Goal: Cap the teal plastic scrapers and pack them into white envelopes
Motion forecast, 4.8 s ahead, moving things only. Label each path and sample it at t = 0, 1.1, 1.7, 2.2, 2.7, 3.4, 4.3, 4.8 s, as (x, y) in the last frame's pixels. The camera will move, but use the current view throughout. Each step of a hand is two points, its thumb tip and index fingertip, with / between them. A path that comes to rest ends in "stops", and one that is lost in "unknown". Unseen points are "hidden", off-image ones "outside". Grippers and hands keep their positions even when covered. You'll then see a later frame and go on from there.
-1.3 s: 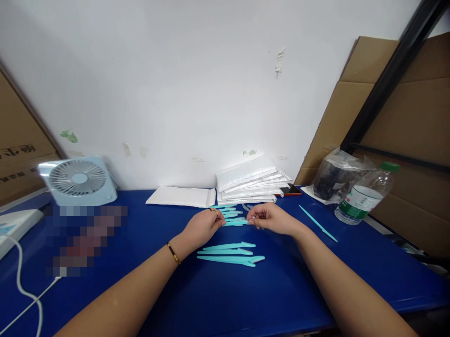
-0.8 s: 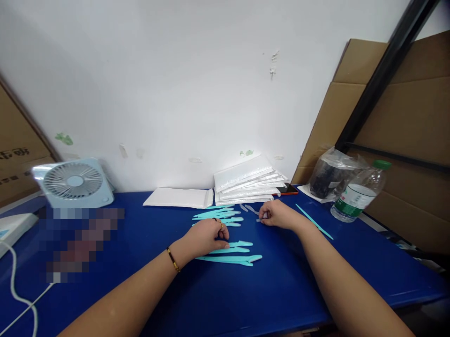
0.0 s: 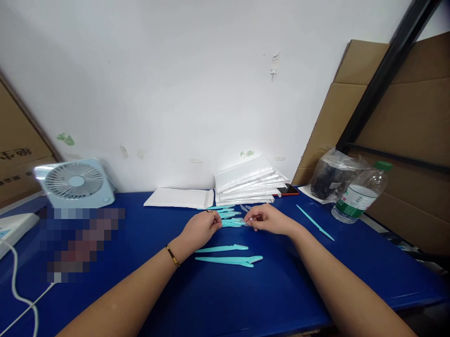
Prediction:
teal plastic scraper: (221, 248) (226, 216) (226, 216) hidden hidden hidden hidden hidden
teal plastic scraper: (234, 259) (234, 259) (234, 259) (236, 251) (220, 212) (223, 212) hidden hidden
teal plastic scraper: (224, 260) (224, 260) (224, 260) (224, 260) (224, 260) (224, 260) (216, 221) (217, 219)
left hand: (220, 224)/(220, 226) (220, 222)/(219, 224) (222, 222)/(222, 219) (233, 255)/(231, 254) (216, 212)/(216, 221) (217, 213)/(218, 217) (220, 220)/(219, 223) (218, 219)/(218, 221)
right hand: (248, 225)/(244, 225) (248, 217)/(246, 219) (242, 216)/(240, 218) (244, 210)/(246, 210) (249, 205)/(248, 207) (245, 210)/(237, 207) (255, 212)/(249, 208) (248, 211)/(244, 212)

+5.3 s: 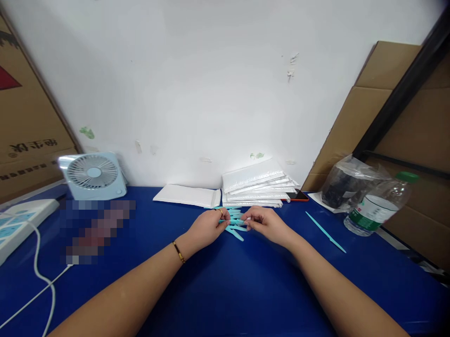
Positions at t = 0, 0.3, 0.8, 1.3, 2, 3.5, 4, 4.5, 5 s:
white padded envelope: (188, 196) (188, 196) (188, 196) (188, 196) (188, 196) (189, 204) (210, 215) (229, 223) (227, 212)
bunch of teal plastic scrapers: (233, 219) (231, 221) (243, 227) (250, 227) (276, 270) (268, 220) (264, 229) (266, 233) (249, 191)
left hand: (229, 222)/(229, 224) (231, 238)/(228, 206) (231, 232)/(234, 223) (243, 227)/(240, 223) (248, 229)/(245, 230) (196, 218)/(203, 200) (213, 230)/(219, 212) (236, 235)/(244, 216) (230, 211)/(235, 198)
right hand: (247, 221)/(242, 222) (243, 234)/(239, 214) (246, 234)/(239, 223) (250, 226)/(242, 209) (255, 267)/(245, 255) (268, 234)/(268, 233) (272, 229)/(270, 224) (255, 226)/(236, 207) (258, 215)/(240, 201)

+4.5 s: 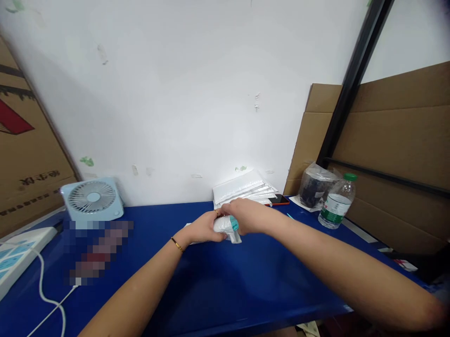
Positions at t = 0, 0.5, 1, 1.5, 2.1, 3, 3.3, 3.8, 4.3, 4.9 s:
white padded envelope: (217, 227) (212, 217) (216, 214) (215, 272) (214, 266) (182, 205) (191, 205) (203, 211) stops
white padded envelope: (237, 184) (237, 184) (237, 184) (237, 184) (237, 184) (237, 184) (237, 182) (224, 193) (214, 217) (203, 221)
bunch of teal plastic scrapers: (234, 225) (219, 198) hidden hidden hidden hidden hidden hidden hidden hidden
left hand: (225, 238)/(231, 221) (218, 218)/(223, 207) (208, 187)/(215, 183) (200, 305)/(207, 314) (213, 307)/(220, 307) (169, 210)/(164, 209) (181, 207)/(167, 199) (234, 213)/(209, 181) (213, 218)/(223, 211) (201, 236)/(212, 221)
right hand: (239, 228)/(223, 214) (238, 217)/(224, 208) (223, 177)/(222, 177) (241, 313)/(233, 310) (228, 312)/(225, 307) (257, 193)/(255, 180) (263, 180)/(256, 176) (231, 168)/(235, 176) (243, 218)/(238, 218) (239, 224)/(235, 231)

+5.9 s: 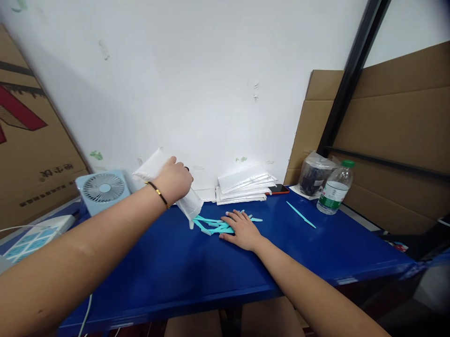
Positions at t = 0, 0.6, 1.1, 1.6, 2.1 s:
white padded envelope: (169, 186) (170, 186) (171, 183) (160, 188) (174, 207)
left hand: (181, 188)/(185, 187) (175, 187)/(181, 183) (181, 181)/(185, 185) (154, 196)/(162, 180) (211, 242)/(216, 219)

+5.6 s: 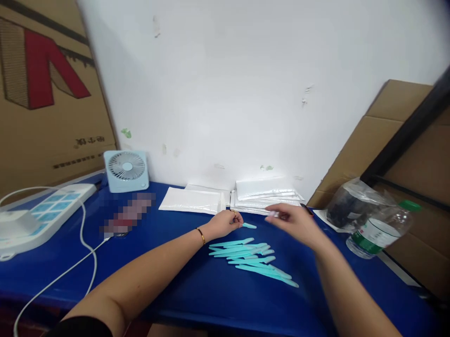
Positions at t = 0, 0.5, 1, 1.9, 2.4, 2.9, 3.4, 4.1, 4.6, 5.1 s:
teal plastic scraper: hidden hidden hidden (243, 245) (241, 225) hidden hidden hidden hidden hidden
teal plastic scraper: hidden hidden hidden hidden hidden (242, 243) (240, 229) hidden hidden hidden
teal plastic scraper: hidden hidden hidden hidden hidden hidden (233, 249) (239, 225) hidden hidden
teal plastic scraper: hidden hidden hidden hidden hidden (249, 255) (249, 255) (249, 255) (248, 239) hidden
clear plastic cap: hidden hidden hidden (260, 243) (264, 231) hidden hidden hidden hidden hidden
left hand: (242, 225)/(241, 225) (240, 223)/(240, 220) (241, 225)/(237, 229) (245, 239)/(241, 238) (236, 226)/(235, 226) (239, 243)/(237, 244) (240, 229)/(238, 226) (237, 227)/(233, 224) (244, 236)/(241, 239) (244, 252)/(243, 248)

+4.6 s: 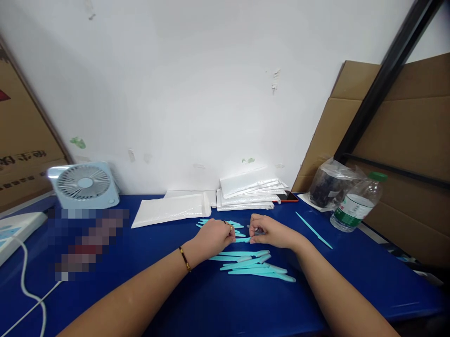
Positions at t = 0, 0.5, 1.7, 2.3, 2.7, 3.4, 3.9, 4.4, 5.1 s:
teal plastic scraper: (240, 254) (243, 253) (229, 227) hidden hidden hidden hidden hidden hidden
teal plastic scraper: (247, 263) (247, 263) (247, 263) (239, 243) hidden hidden hidden hidden hidden
teal plastic scraper: hidden hidden hidden (248, 265) (248, 265) (228, 227) hidden hidden hidden
teal plastic scraper: hidden hidden hidden (256, 266) (256, 266) (256, 266) (244, 246) hidden hidden
teal plastic scraper: hidden hidden (265, 270) (265, 270) (265, 270) (265, 270) (265, 270) (261, 264) (232, 216)
clear plastic cap: hidden hidden hidden hidden hidden (284, 275) (284, 275) (284, 275) (262, 211)
left hand: (234, 238)/(231, 242) (235, 255)/(234, 251) (224, 234)/(223, 234) (234, 246)/(230, 243) (240, 256)/(236, 247) (227, 233)/(223, 229) (234, 246)/(231, 248) (248, 265)/(246, 253) (221, 221)/(220, 227)
right hand: (252, 241)/(253, 239) (260, 249)/(260, 244) (255, 231)/(257, 232) (258, 248)/(259, 245) (263, 229)/(266, 230) (261, 228)/(265, 228) (263, 252)/(264, 248) (264, 225)/(267, 228) (263, 213)/(259, 213)

